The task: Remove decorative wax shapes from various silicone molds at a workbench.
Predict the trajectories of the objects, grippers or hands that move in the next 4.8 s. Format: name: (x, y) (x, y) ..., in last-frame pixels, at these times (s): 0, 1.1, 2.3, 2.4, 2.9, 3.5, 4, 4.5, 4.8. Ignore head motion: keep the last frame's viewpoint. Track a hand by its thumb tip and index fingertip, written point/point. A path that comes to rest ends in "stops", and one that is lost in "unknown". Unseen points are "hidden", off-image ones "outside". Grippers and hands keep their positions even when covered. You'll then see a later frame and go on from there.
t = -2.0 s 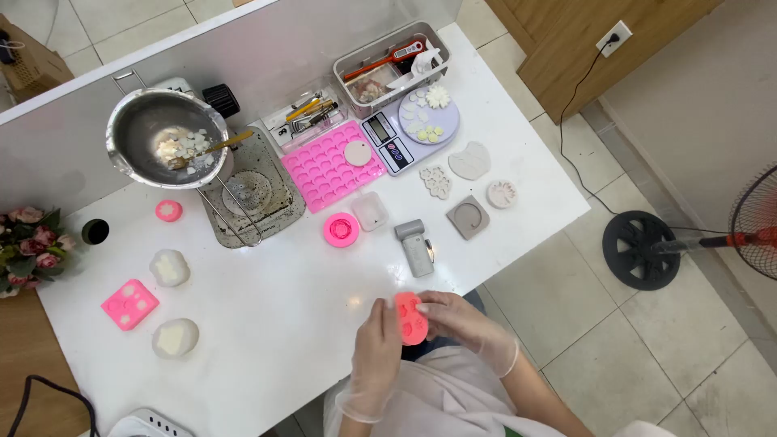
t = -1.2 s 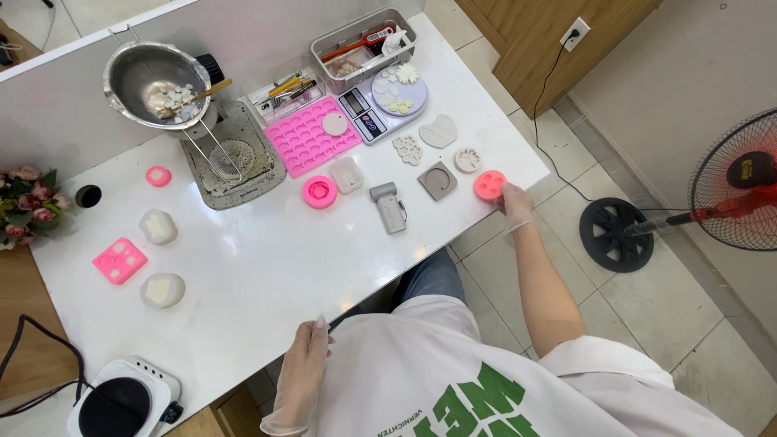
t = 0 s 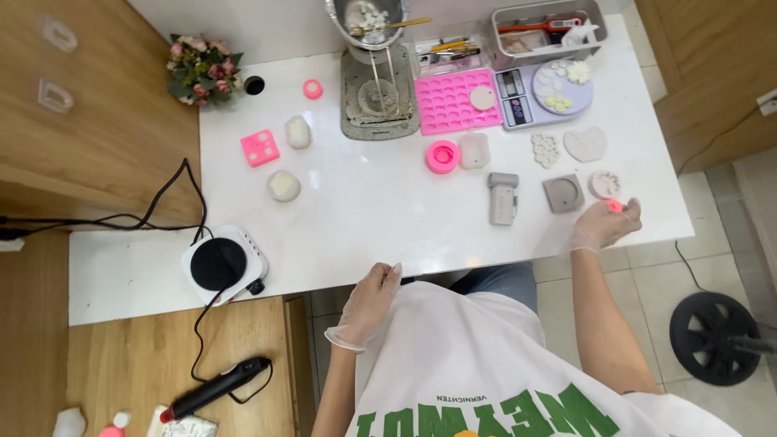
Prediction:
small pink round flower mold: (313, 89) hidden (453, 173) (455, 165) (464, 190) (471, 206) (473, 207) (475, 206) (470, 196)
white wax flower: (312, 87) hidden (458, 175) (458, 168) (462, 193) (470, 208) (473, 206) (474, 205) (468, 196)
left hand: (397, 269)/(396, 281) (330, 87)/(305, 58) (415, 159)/(372, 108) (373, 143)/(414, 160) (429, 173)/(446, 214) (439, 186)/(458, 235) (435, 192)/(463, 231) (425, 188)/(463, 219) (420, 181)/(464, 218)
right hand: (608, 206)/(632, 199) (426, 196)/(425, 182) (470, 143)/(455, 138) (475, 138)/(469, 141) (485, 175)/(464, 177) (491, 191)/(468, 232) (501, 195)/(471, 217) (487, 196)/(476, 244) (495, 183)/(470, 221)

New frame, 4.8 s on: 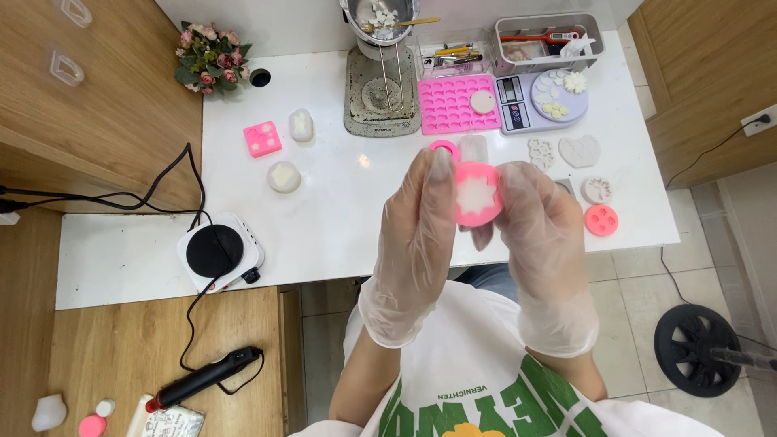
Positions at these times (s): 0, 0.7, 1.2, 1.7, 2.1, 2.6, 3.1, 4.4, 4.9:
small pink round flower mold: (477, 194) (488, 196) (469, 178) (440, 155) (449, 154) (418, 146) (404, 154) (415, 158) (412, 156)
white wax flower: (475, 194) (487, 198) (468, 178) (457, 164) (449, 154) (417, 146) (402, 154) (413, 158) (410, 156)
left hand: (442, 156)/(480, 198) (465, 164)/(472, 195) (442, 150)/(459, 182) (445, 139)/(442, 163) (430, 135)/(445, 167) (395, 136)/(410, 165) (381, 137)/(392, 178) (393, 141)/(404, 180) (386, 141)/(404, 179)
right hand: (508, 170)/(482, 207) (514, 152)/(475, 184) (487, 136)/(467, 175) (461, 133)/(446, 169) (471, 129)/(451, 166) (606, 285)/(604, 16) (560, 182)/(565, 24) (555, 43)/(515, 26) (543, 69)/(488, 81)

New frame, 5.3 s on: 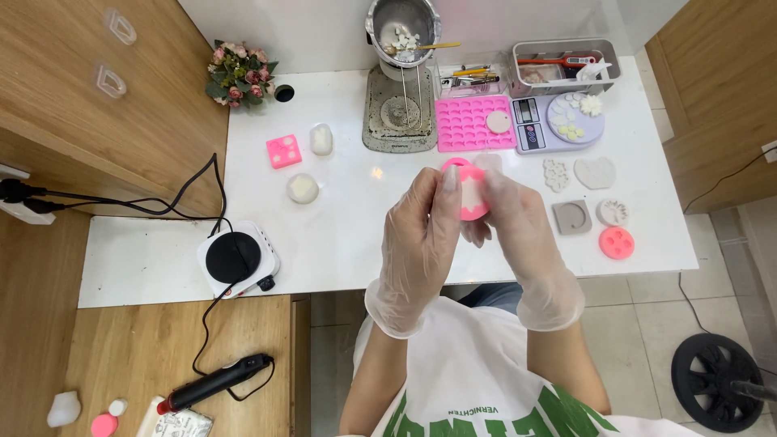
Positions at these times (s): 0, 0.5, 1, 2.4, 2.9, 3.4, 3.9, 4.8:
small pink round flower mold: (470, 193) (471, 199) (470, 199) (472, 197) (469, 198) (472, 177) (476, 69) outside
white wax flower: (469, 194) (471, 199) (469, 200) (472, 199) (469, 199) (476, 178) (475, 74) outside
left hand: (456, 175)/(468, 215) (450, 181)/(466, 214) (441, 179)/(458, 212) (457, 179)/(460, 216) (458, 175)/(473, 215) (472, 183)/(461, 188) (453, 89)/(463, 80) outside
right hand: (495, 172)/(467, 225) (497, 171)/(474, 198) (503, 175)/(479, 211) (499, 167)/(471, 208) (487, 169)/(469, 206) (503, 154)/(479, 182) (491, 63)/(479, 76) outside

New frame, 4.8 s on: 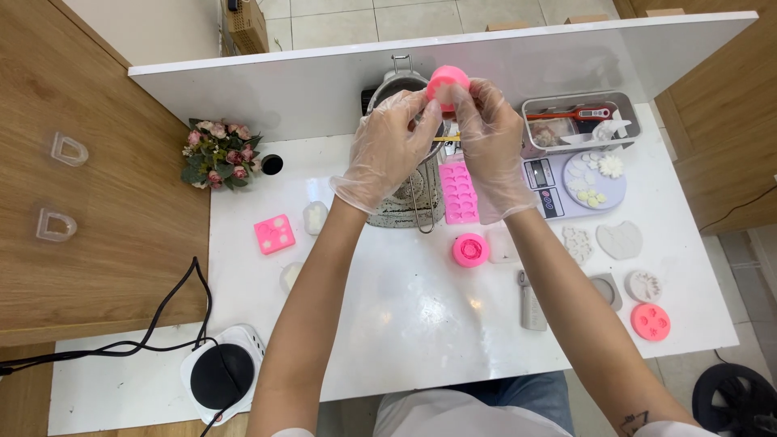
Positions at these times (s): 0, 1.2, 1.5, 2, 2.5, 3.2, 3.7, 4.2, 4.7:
small pink round flower mold: (448, 87) (443, 88) (441, 88) (455, 92) (487, 241) (554, 434) (544, 432) (525, 413) (538, 436)
white wax flower: (448, 93) (442, 95) (440, 95) (453, 96) (486, 240) (554, 432) (544, 430) (524, 415) outside
left hand: (435, 109)/(435, 101) (430, 107)/(427, 103) (428, 109)/(428, 103) (390, 113)/(400, 100) (463, 229)/(463, 201) (515, 423)/(542, 435) (506, 431)/outside outside/(519, 432) outside
right hand: (451, 94)/(449, 87) (447, 96)/(445, 87) (446, 98)/(443, 90) (455, 99)/(457, 93) (513, 229)/(484, 253) (607, 409)/(552, 431) (586, 394)/(542, 422) (553, 369)/(522, 368) (578, 386)/(526, 413)

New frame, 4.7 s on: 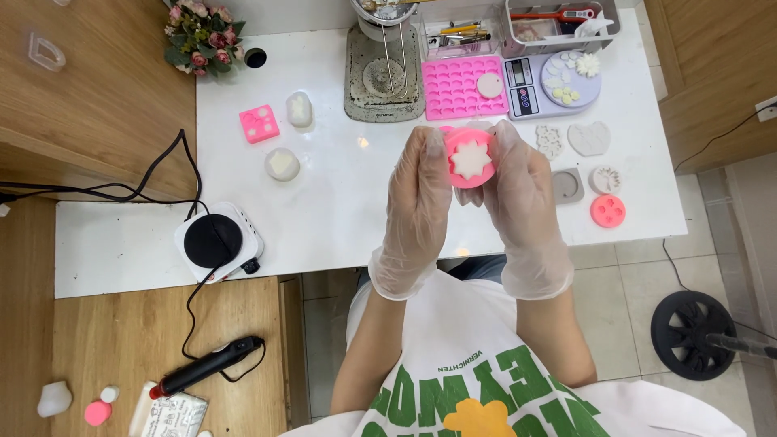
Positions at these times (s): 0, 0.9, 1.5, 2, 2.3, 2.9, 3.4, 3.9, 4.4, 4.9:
small pink round flower mold: (470, 158) (457, 142) (466, 161) (456, 163) (459, 166) (477, 176) (501, 191) (470, 157) (446, 146) (458, 157)
white wax flower: (470, 159) (458, 147) (466, 163) (456, 164) (463, 167) (483, 179) (511, 202) (470, 169) hidden hidden
left hand: (434, 139)/(458, 166) (420, 143)/(444, 140) (441, 146)/(461, 172) (417, 143)/(454, 167) (426, 148)/(451, 167) (440, 160)/(454, 187) (488, 187)/(477, 201) (439, 153)/(446, 158) (435, 163)/(436, 119) (464, 180)/(452, 142)
right hand: (508, 128)/(468, 168) (492, 134)/(452, 160) (508, 140)/(472, 176) (496, 135)/(459, 176) (492, 133)/(455, 168) (521, 142)/(474, 169) (532, 162)/(501, 193) (516, 164)/(475, 160) (465, 157)/(483, 101) (461, 181)/(484, 143)

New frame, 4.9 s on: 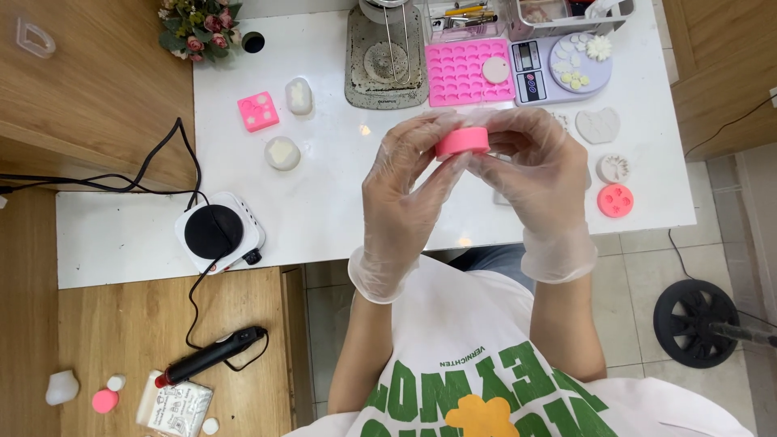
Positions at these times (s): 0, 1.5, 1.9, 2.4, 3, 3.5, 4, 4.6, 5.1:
small pink round flower mold: (463, 143) (545, 241) (540, 220) (518, 200) (507, 194) (500, 185) (488, 171) (483, 168) (468, 163)
white wax flower: hidden (550, 226) (544, 200) (524, 177) (513, 172) (511, 179) (500, 155) (492, 118) (479, 114)
left hand: (469, 167)/(456, 126) (518, 256)/(525, 242) (511, 223)/(528, 217) (498, 211)/(488, 181) (488, 201)/(493, 188) (499, 210)/(492, 194) (497, 215)/(473, 158) (500, 204)/(477, 143) (472, 186)/(457, 135)
right hand: (465, 168)/(490, 128) (521, 244)/(603, 235) (517, 206)/(570, 211) (501, 188)/(576, 204) (488, 180)/(560, 199) (486, 190)/(539, 204) (474, 175)/(530, 179) (504, 171)/(533, 145) (488, 154)/(525, 110)

